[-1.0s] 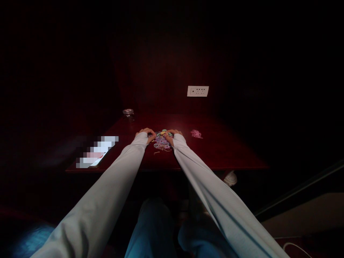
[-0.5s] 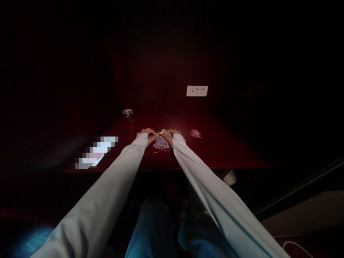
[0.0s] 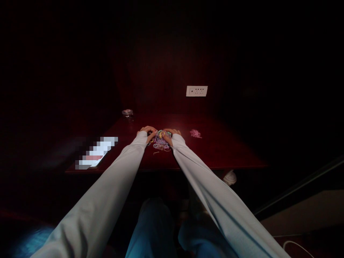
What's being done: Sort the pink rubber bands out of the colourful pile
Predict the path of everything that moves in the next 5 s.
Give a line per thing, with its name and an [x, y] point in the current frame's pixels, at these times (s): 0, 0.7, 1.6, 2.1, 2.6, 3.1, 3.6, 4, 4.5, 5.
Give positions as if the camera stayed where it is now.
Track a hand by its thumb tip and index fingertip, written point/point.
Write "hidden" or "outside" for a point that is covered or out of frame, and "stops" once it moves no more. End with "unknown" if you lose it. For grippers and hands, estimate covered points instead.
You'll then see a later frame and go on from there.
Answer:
right hand: [162, 134]/[163, 130] [157, 138]/[158, 132] [160, 134]/[161, 137] [160, 134]/[160, 136] [162, 133]/[161, 135] [161, 132]/[162, 135] [161, 131]/[161, 135] stops

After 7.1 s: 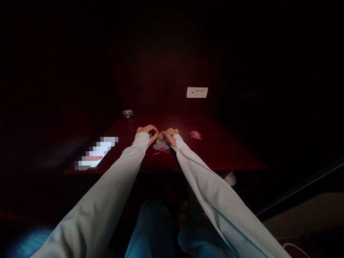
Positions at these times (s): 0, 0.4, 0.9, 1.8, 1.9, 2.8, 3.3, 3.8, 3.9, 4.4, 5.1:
left hand: [158, 133]/[157, 134] [153, 129]/[151, 131] [151, 129]/[151, 131] [159, 134]/[160, 135] [159, 134]/[159, 136] [159, 131]/[160, 135] stops

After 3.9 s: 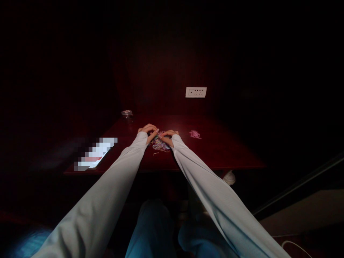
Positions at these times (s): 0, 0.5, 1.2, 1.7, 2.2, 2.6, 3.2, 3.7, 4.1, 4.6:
left hand: [158, 129]/[157, 134] [158, 129]/[157, 134] [158, 129]/[157, 134] [156, 128]/[156, 133] [154, 126]/[154, 131] [151, 124]/[151, 129] [146, 121]/[147, 126] [157, 129]/[156, 134] stops

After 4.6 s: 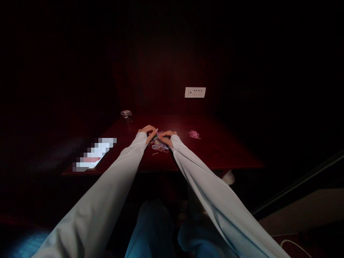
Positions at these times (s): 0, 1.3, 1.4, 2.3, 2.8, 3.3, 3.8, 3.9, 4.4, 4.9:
left hand: [157, 129]/[156, 134] [157, 130]/[156, 134] [158, 130]/[156, 134] [158, 130]/[156, 135] [157, 129]/[156, 135] [159, 131]/[156, 136] [156, 128]/[154, 135] [155, 128]/[154, 134] [147, 122]/[147, 128] [156, 129]/[155, 134]

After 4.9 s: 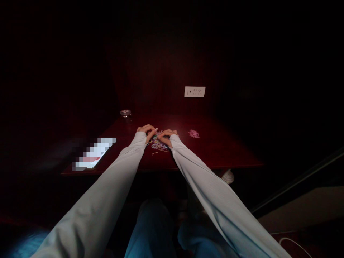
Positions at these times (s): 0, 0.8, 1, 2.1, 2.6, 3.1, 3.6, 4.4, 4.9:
pink rubber band: [159, 135] [158, 134] [158, 133] [173, 122] [196, 128] hidden hidden hidden hidden
left hand: [156, 128]/[154, 134] [156, 129]/[155, 133] [156, 129]/[155, 133] [153, 126]/[155, 132] [153, 129]/[155, 134] [153, 130]/[155, 135] [149, 127]/[151, 132] [151, 130]/[153, 132] [155, 137]/[157, 137]
right hand: [157, 137]/[157, 137] [156, 136]/[157, 136] [156, 135]/[157, 136] [172, 125]/[171, 126] [197, 127]/[195, 130] [201, 128]/[197, 132] [172, 132]/[170, 130] [165, 137]/[161, 136] [165, 138]/[162, 139]

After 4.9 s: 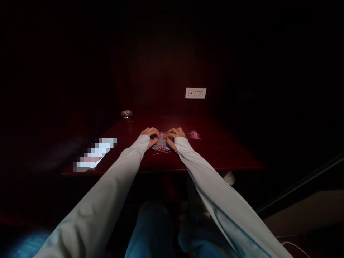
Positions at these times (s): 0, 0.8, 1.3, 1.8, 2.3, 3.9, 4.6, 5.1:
left hand: [156, 138]/[158, 138] [161, 137]/[161, 137] [160, 138]/[159, 138] [159, 133]/[158, 135] [158, 132]/[157, 133] [144, 135]/[149, 133] [145, 135]/[147, 132] [153, 132]/[155, 132]
right hand: [166, 139]/[163, 139] [166, 139]/[163, 140] [166, 139]/[163, 140] [166, 138]/[164, 140] [166, 138]/[164, 138] [165, 137]/[166, 138] [171, 133]/[170, 133] [165, 139]/[163, 134]

